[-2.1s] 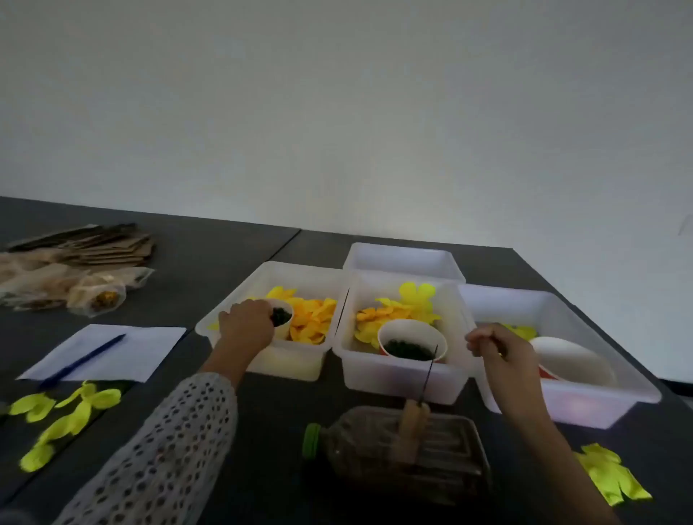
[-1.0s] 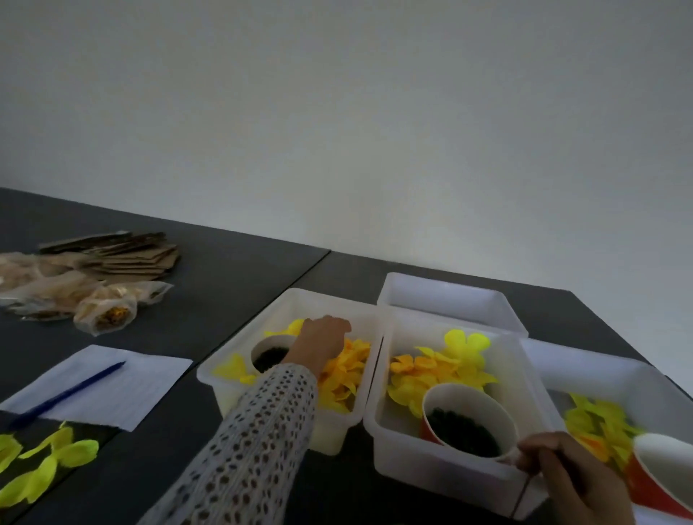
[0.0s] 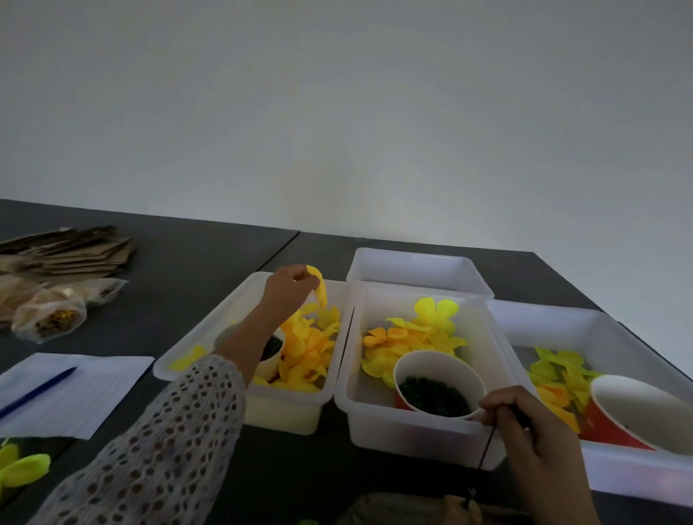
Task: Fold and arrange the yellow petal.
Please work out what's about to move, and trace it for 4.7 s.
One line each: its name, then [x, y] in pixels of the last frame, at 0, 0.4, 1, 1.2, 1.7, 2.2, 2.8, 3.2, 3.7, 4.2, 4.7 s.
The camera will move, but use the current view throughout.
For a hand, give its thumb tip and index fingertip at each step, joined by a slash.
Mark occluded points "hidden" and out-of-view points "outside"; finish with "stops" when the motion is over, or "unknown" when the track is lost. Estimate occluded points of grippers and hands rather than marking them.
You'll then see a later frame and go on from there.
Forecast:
orange four-petal fabric flower: [318, 284] [325, 231] outside outside outside outside outside outside outside outside outside
left hand: [312, 280]/[313, 290] [308, 238]/[333, 252] outside outside outside outside outside outside outside outside outside
right hand: [500, 408]/[483, 413] [567, 386]/[539, 384] outside outside outside outside outside outside outside outside outside

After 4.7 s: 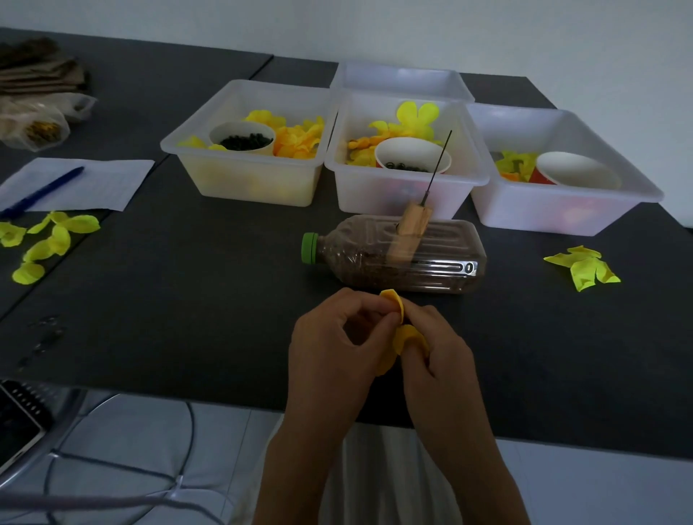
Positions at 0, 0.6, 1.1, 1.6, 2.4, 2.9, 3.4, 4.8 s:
orange four-petal fabric flower: [398, 333] [390, 338] [402, 329] [399, 317] [415, 333] [431, 323] [428, 326] [419, 324]
left hand: [399, 313]/[399, 306] [393, 318]/[392, 312] [401, 314]/[404, 308] [398, 315]/[398, 315] [400, 320]/[403, 326] [428, 322]/[425, 332] [417, 316]/[419, 335] [388, 301]/[389, 311]
right hand: [402, 330]/[387, 299] [401, 332]/[381, 300] [404, 330]/[384, 300] [400, 326]/[382, 298] [416, 316]/[399, 322] [425, 317]/[417, 332] [421, 320]/[414, 336] [434, 316]/[432, 319]

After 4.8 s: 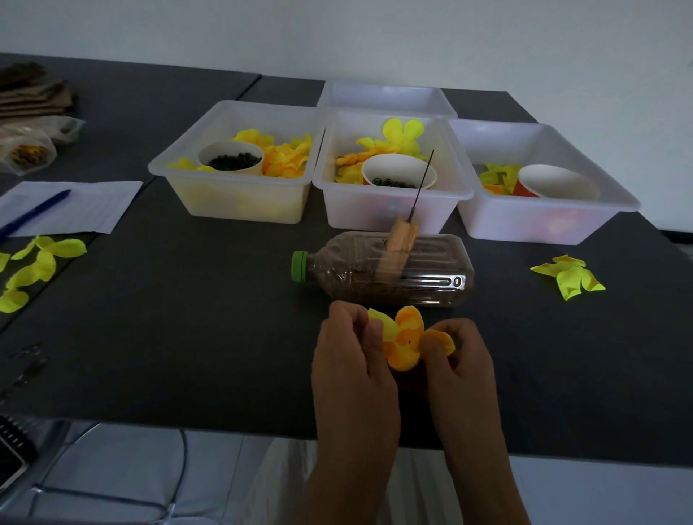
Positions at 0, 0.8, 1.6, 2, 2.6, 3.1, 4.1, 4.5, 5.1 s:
orange four-petal fabric flower: [410, 341] [416, 346] [395, 339] [407, 336] [413, 335] [405, 333] [439, 322] [471, 309] [450, 338]
yellow four-petal fabric flower: [382, 325] [394, 334] [376, 356] [378, 350] [382, 343] [367, 323] [382, 328] [383, 312] [252, 131]
left hand: [377, 320]/[380, 329] [376, 315]/[385, 332] [392, 348]/[382, 340] [394, 336]/[381, 339] [401, 329]/[389, 347] [366, 314]/[369, 332] [387, 319]/[383, 330] [376, 313]/[362, 327] [267, 134]/[249, 137]
right hand: [425, 331]/[423, 335] [414, 341]/[402, 368] [390, 342]/[390, 370] [401, 338]/[398, 363] [393, 365]/[411, 358] [409, 323]/[405, 350] [428, 315]/[422, 331] [465, 305]/[459, 313] [425, 342]/[431, 355]

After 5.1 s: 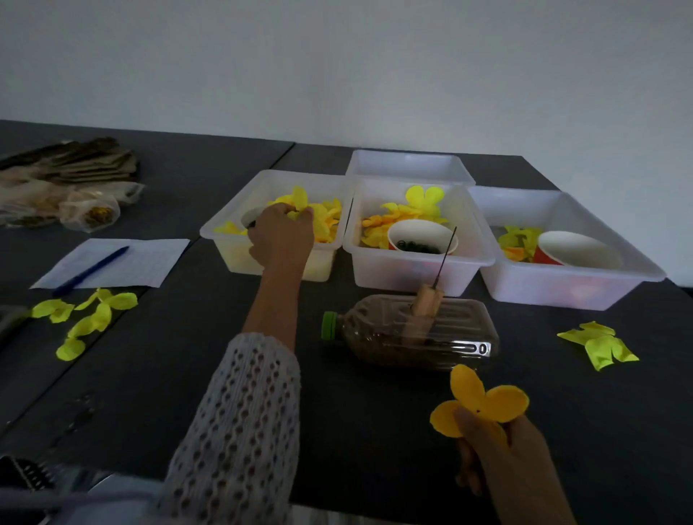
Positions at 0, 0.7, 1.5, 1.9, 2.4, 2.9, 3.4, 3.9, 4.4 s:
orange four-petal fabric flower: [479, 409] [444, 389] [438, 409] [437, 410] [447, 388] [452, 397] [447, 418] [447, 426] [452, 428]
left hand: [305, 207]/[289, 207] [469, 368]/[475, 356] [472, 395]/[457, 391] [462, 379]/[452, 382] [439, 376]/[441, 361] [445, 403]/[436, 377] [477, 400]/[457, 382] [468, 407]/[459, 394] [472, 407]/[466, 394]
right hand: [453, 412]/[460, 426] [444, 393]/[430, 367] [438, 404]/[418, 398] [440, 405]/[416, 395] [456, 405]/[453, 384] [444, 404]/[437, 382] [446, 409]/[423, 391] [446, 416]/[437, 434] [461, 420]/[447, 444]

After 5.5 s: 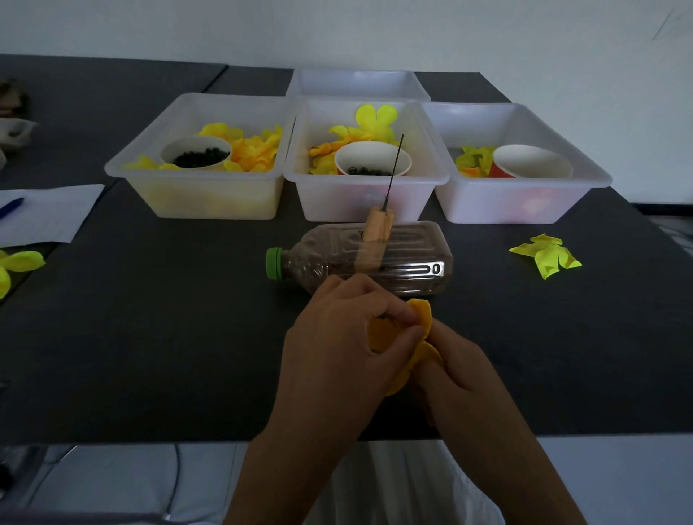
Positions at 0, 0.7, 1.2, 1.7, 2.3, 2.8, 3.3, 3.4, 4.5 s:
orange four-petal fabric flower: [409, 343] [393, 317] [407, 337] [415, 350] [394, 337] [418, 335] [414, 337] [412, 340] [395, 346]
yellow four-petal fabric flower: hidden hidden hidden hidden hidden hidden [394, 327] [391, 329] [368, 342]
left hand: [428, 329]/[422, 315] [412, 315]/[400, 314] [417, 329]/[404, 328] [422, 344]/[419, 346] [407, 319]/[396, 317] [404, 328]/[378, 306] [393, 325]/[395, 332] [388, 330]/[388, 333] [390, 338]/[389, 349]
right hand: [405, 343]/[388, 360] [400, 333]/[380, 323] [402, 319]/[391, 330] [416, 330]/[411, 357] [387, 339]/[398, 361] [408, 330]/[415, 360] [396, 328]/[396, 346] [391, 336]/[384, 351] [389, 339]/[393, 366]

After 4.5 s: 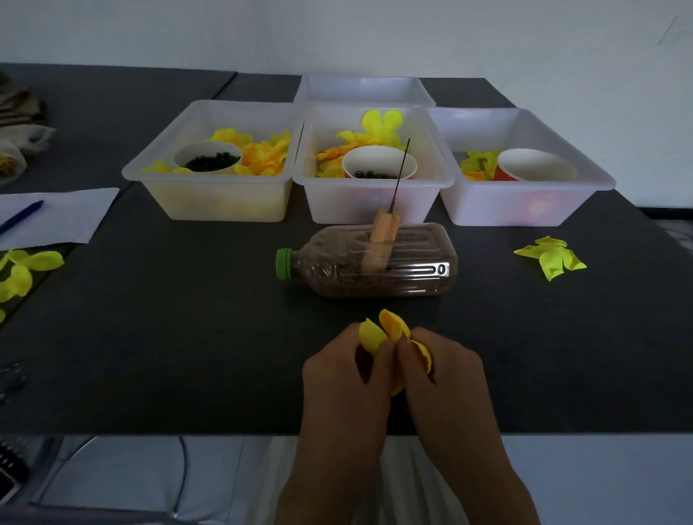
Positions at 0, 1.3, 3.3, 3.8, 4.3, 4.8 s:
orange four-petal fabric flower: [402, 343] [450, 313] [451, 303] [487, 309] [458, 316] [435, 321]
yellow four-petal fabric flower: [375, 339] [380, 318] [379, 343] [306, 237] [249, 117] hidden
left hand: [396, 335]/[396, 345] [382, 309]/[383, 317] [420, 325]/[388, 368] [328, 225]/[322, 243] [259, 117]/[201, 100] [295, 139]/[282, 115]
right hand: [396, 337]/[399, 362] [454, 295]/[450, 339] [415, 314]/[406, 348] [461, 303]/[446, 343] [430, 315]/[422, 329] [422, 330]/[417, 318]

